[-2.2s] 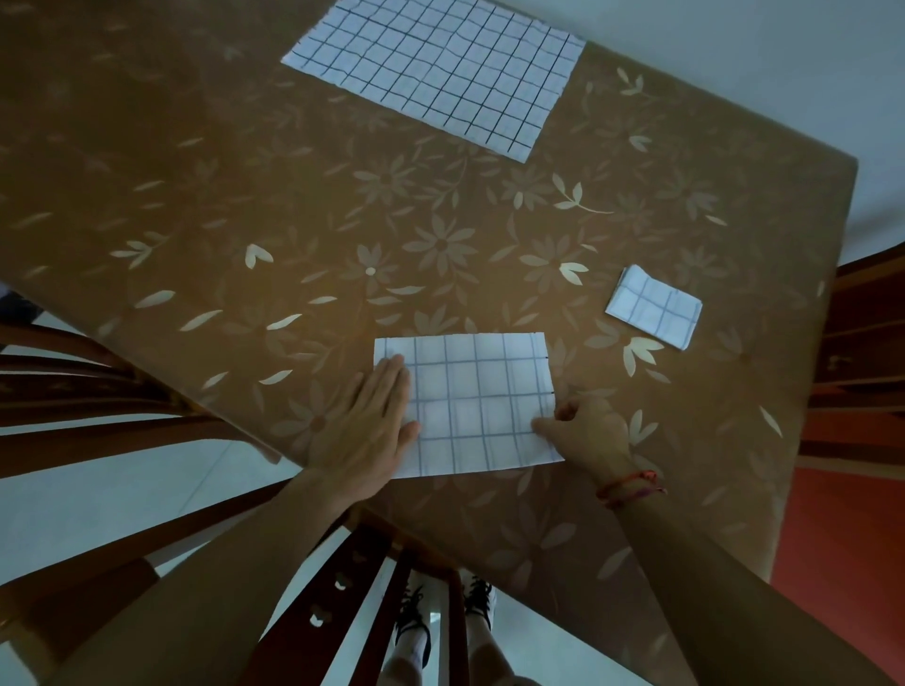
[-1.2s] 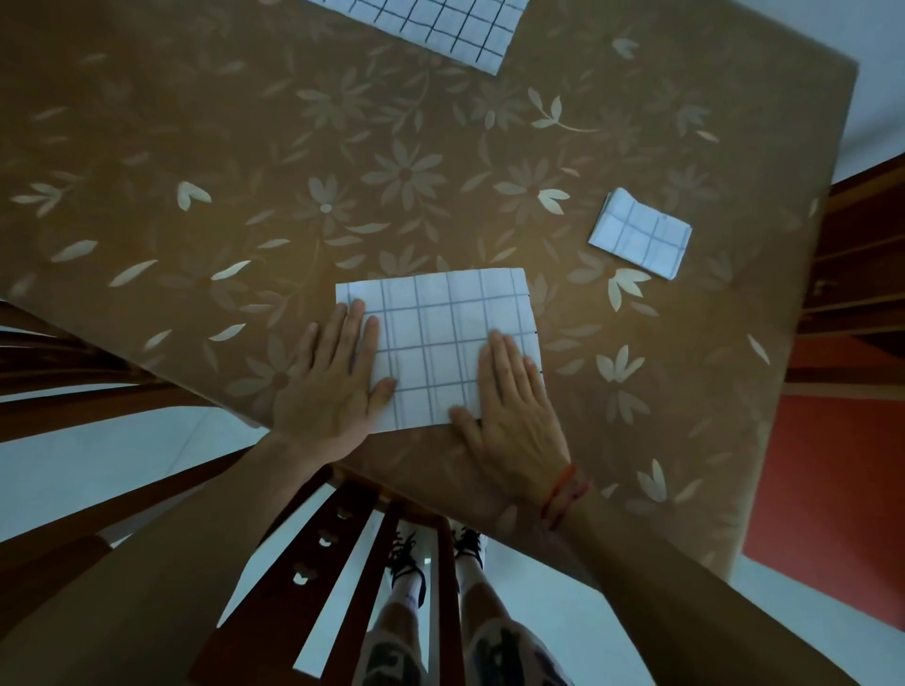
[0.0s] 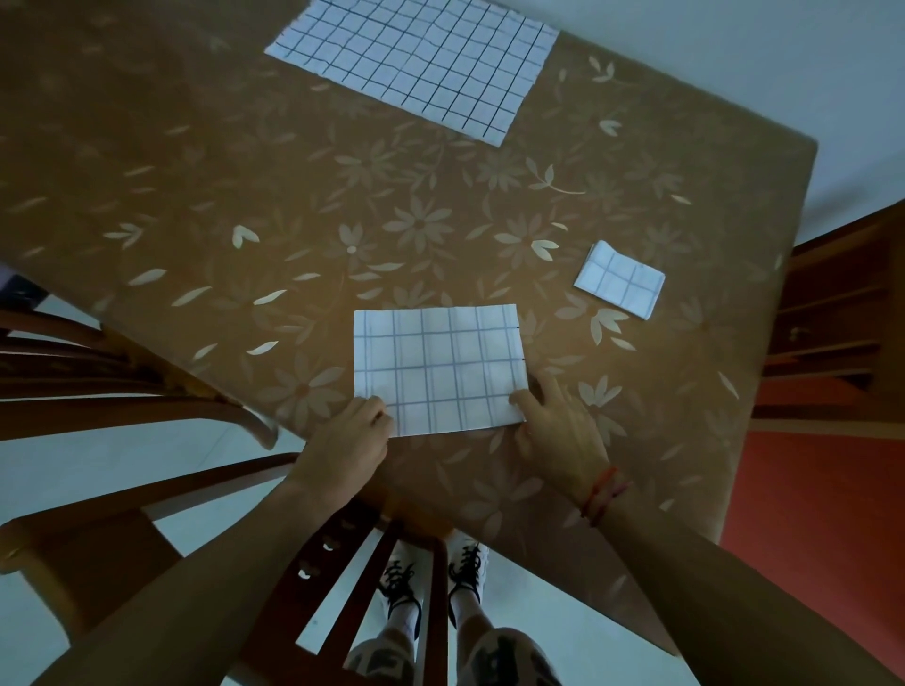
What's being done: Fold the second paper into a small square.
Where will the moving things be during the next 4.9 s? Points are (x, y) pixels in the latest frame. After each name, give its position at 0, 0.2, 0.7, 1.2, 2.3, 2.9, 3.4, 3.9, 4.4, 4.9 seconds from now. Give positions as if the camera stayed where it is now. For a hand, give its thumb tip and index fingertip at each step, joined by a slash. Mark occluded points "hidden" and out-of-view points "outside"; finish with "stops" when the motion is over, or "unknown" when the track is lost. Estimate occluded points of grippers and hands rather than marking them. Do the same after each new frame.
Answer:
white cloth with blue plaid lines: (440, 369) (441, 371) (428, 384) (469, 409) (462, 391) stops
left hand: (376, 448)/(379, 442) (385, 451)/(387, 437) (436, 451)/(442, 415) (413, 448)/(435, 406) (402, 412)/(400, 420) (405, 393)/(399, 373) (407, 407)/(398, 376) (403, 416)/(398, 377) (424, 405)/(430, 376) (419, 402)/(415, 364)
right hand: (527, 424)/(525, 408) (531, 427)/(533, 424) (497, 452)/(494, 408) (544, 451)/(544, 443) (518, 407)/(526, 407) (514, 380)/(521, 400) (510, 372)/(521, 396) (511, 373)/(520, 396) (506, 373)/(516, 395) (504, 368)/(521, 387)

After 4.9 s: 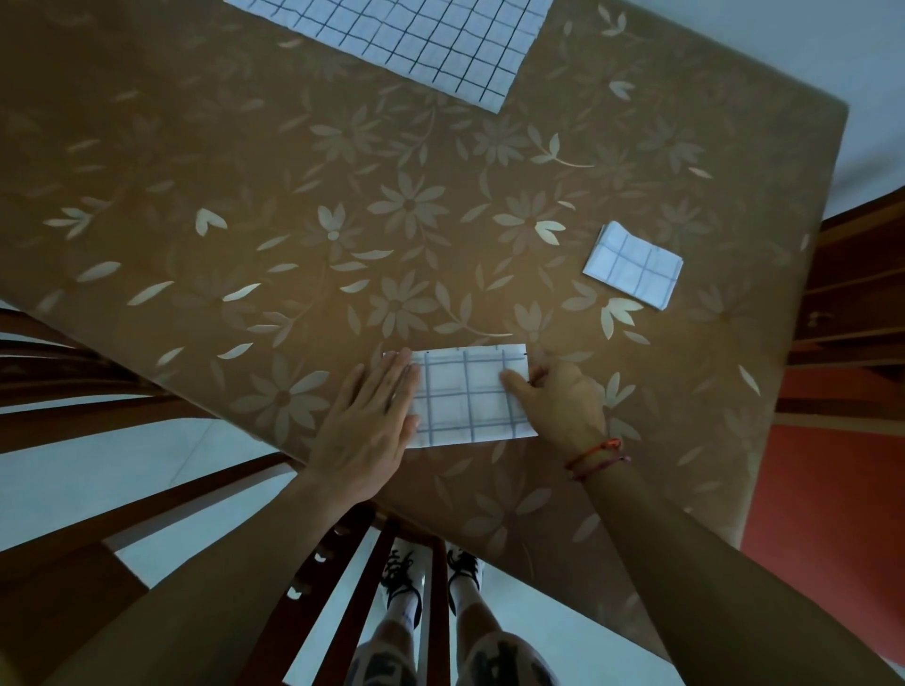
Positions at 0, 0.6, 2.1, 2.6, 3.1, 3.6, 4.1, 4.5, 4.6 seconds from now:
white cloth with blue plaid lines: (460, 396) (463, 394) (450, 398) (459, 381) (494, 378) (491, 392) (490, 385) (486, 383) (487, 377)
left hand: (414, 411)/(407, 365) (416, 422)/(409, 367) (404, 366)/(407, 350) (420, 319)/(433, 300) (440, 430)/(451, 393) (441, 438)/(448, 413) (447, 418)/(444, 401) (450, 438)/(455, 413) (457, 418)/(456, 402)
right hand: (507, 369)/(525, 389) (412, 404)/(428, 354) (474, 406)/(486, 333) (483, 360)/(511, 371) (497, 391)/(501, 393) (532, 399)/(528, 388) (529, 440)/(527, 412) (528, 428)/(521, 407) (523, 412)/(520, 396)

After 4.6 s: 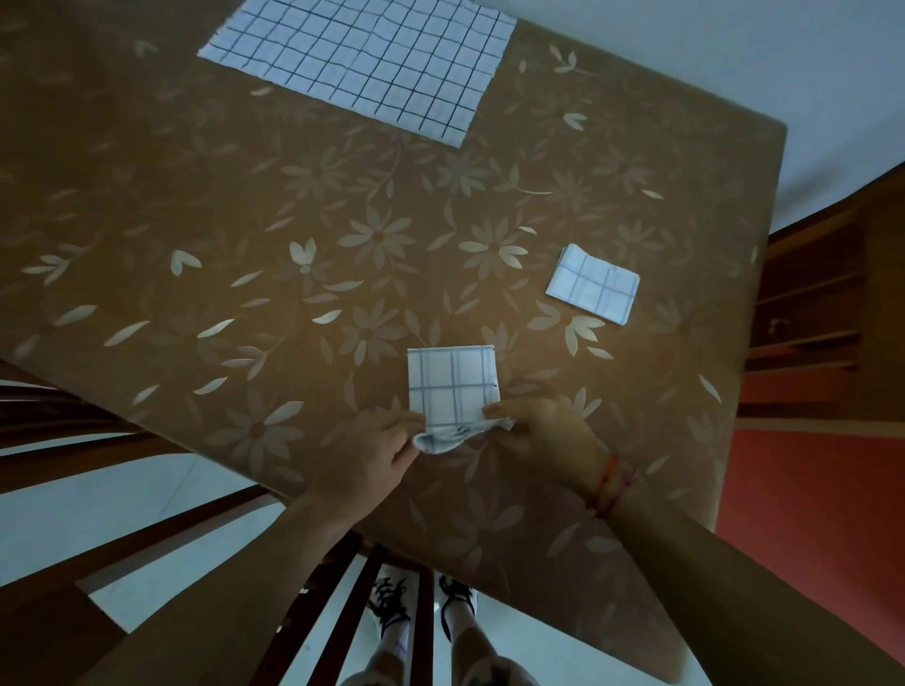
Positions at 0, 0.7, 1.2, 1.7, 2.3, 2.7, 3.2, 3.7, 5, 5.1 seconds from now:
white cloth with blue plaid lines: (455, 399) (454, 381) (457, 379) (450, 379) (447, 381) (453, 380) (445, 383) (447, 401) (168, 453) (76, 468)
left hand: (426, 441)/(426, 425) (412, 366)/(411, 377) (433, 393)/(436, 381) (430, 392)/(427, 354) (426, 397)/(420, 353) (415, 395)/(415, 349) (414, 393)/(417, 346) (409, 388)/(399, 338) (92, 491)/(100, 478) outside/(6, 507)
right hand: (492, 431)/(488, 416) (487, 372)/(488, 367) (481, 365)/(493, 357) (466, 370)/(474, 339) (454, 398)/(469, 347) (475, 397)/(490, 346) (444, 364)/(449, 339) (436, 386)/(455, 367) (189, 409)/(189, 381) (102, 430)/(109, 406)

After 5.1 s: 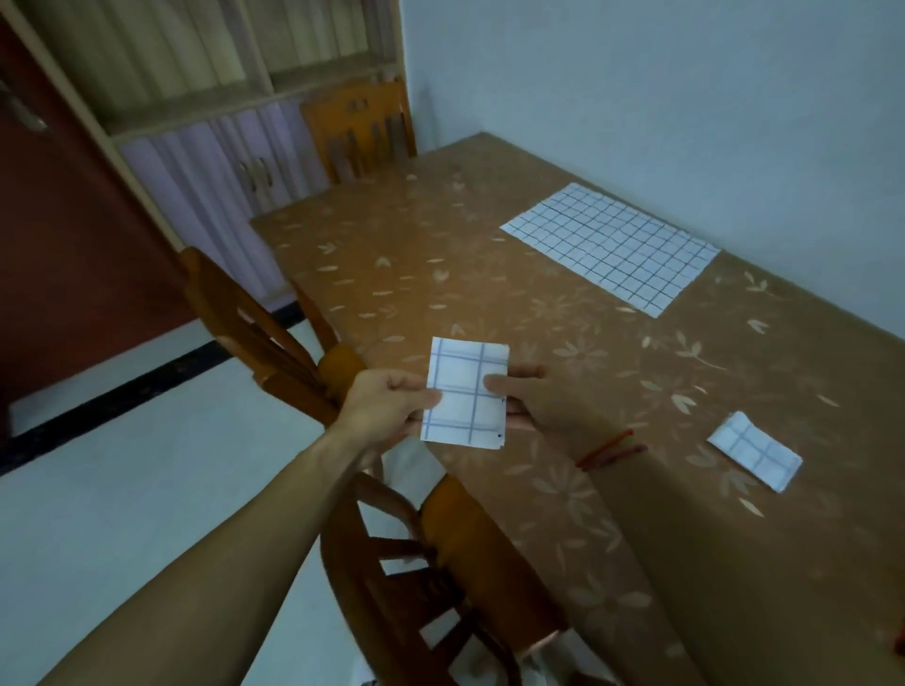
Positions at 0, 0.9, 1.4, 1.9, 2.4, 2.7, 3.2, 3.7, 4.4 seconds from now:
white cloth with blue plaid lines: (467, 393) (268, 345) (439, 315) (480, 336) (491, 363) (499, 371) (501, 371) (499, 365) (497, 372)
left hand: (439, 396)/(439, 396) (242, 344)/(240, 340) (417, 310)/(418, 311) (461, 325)/(462, 324) (475, 351)/(472, 348) (484, 357)/(481, 358) (488, 353)/(482, 358) (489, 348)/(502, 343) (485, 365)/(507, 350)
right hand: (485, 381)/(481, 375) (284, 348)/(289, 349) (456, 320)/(454, 326) (493, 342)/(499, 353) (504, 374)/(506, 379) (514, 381)/(514, 384) (519, 379)/(521, 382) (518, 365)/(532, 361) (497, 378)/(528, 367)

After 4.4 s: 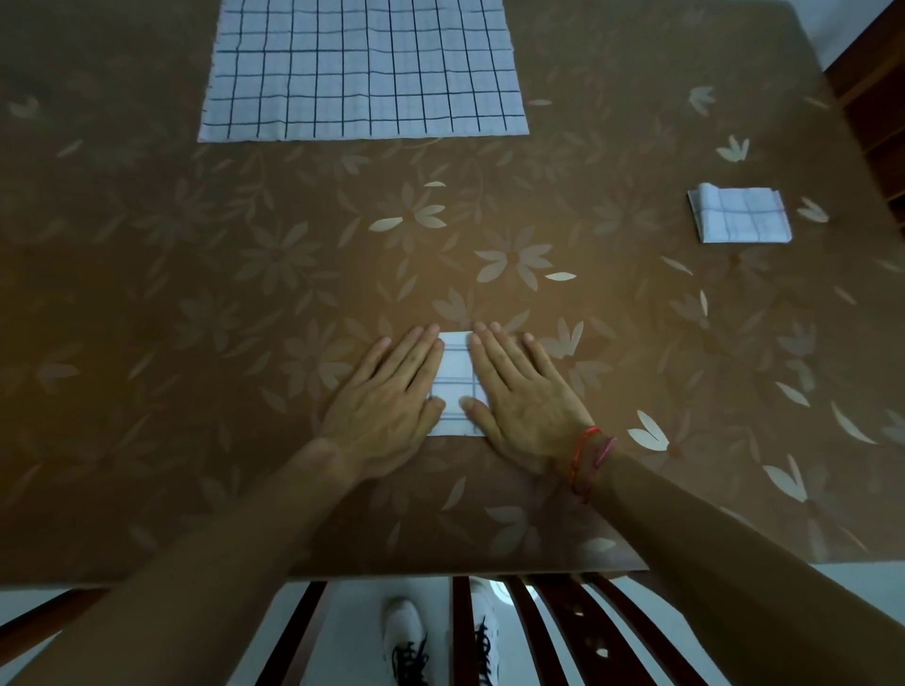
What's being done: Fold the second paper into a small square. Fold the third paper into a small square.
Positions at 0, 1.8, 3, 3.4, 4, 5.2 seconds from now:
white cloth with blue plaid lines: (455, 383) (464, 386) hidden (465, 378) (479, 373) (479, 373)
left hand: (435, 393)/(432, 339) (415, 361)/(406, 370) unknown
right hand: (469, 395)/(482, 337) (527, 365)/(528, 380) unknown

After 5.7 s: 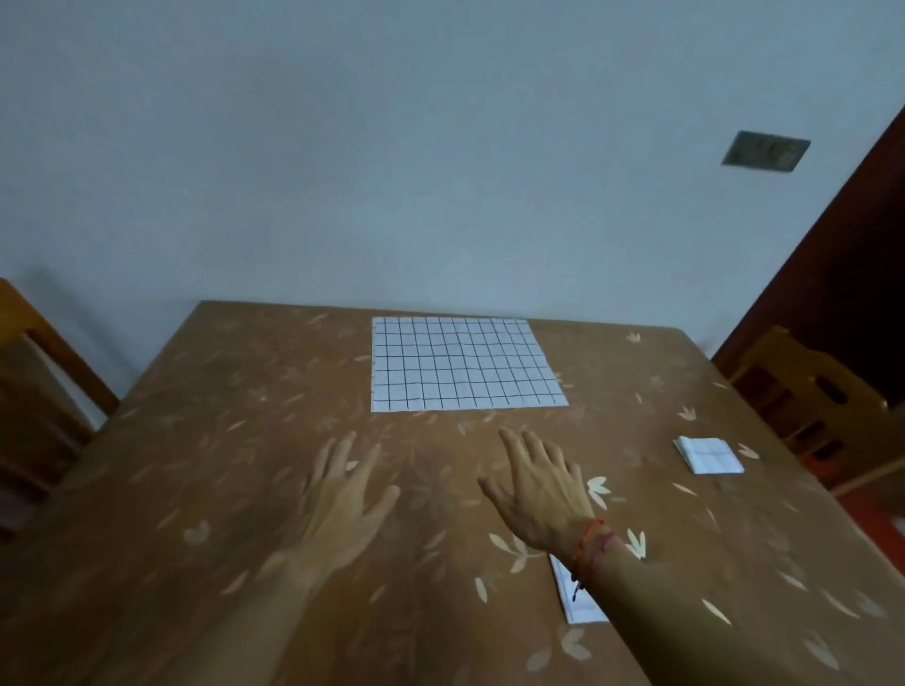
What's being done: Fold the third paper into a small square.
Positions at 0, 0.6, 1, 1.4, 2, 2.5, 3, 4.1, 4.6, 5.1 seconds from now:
white cloth with black grid: (461, 361) (461, 361) (461, 361) (462, 362) (463, 363) (462, 361) (463, 375) (404, 443) (358, 503) (326, 549)
left hand: (398, 482)/(379, 438) (418, 422)/(401, 400) (428, 404)/(409, 385) (432, 404)/(414, 388) (421, 400)/(422, 410) (420, 398)/(421, 407) (467, 404)/(450, 381) (337, 490)/(349, 466) (398, 579)/(401, 556) (297, 643)/(309, 624)
right hand: (480, 472)/(503, 425) (477, 417)/(494, 397) (471, 409)/(489, 386) (468, 409)/(479, 389) (474, 400)/(479, 403) (472, 395)/(481, 397) (480, 390)/(481, 395) (495, 488)/(485, 479) (420, 556)/(418, 557) (475, 615)/(468, 602)

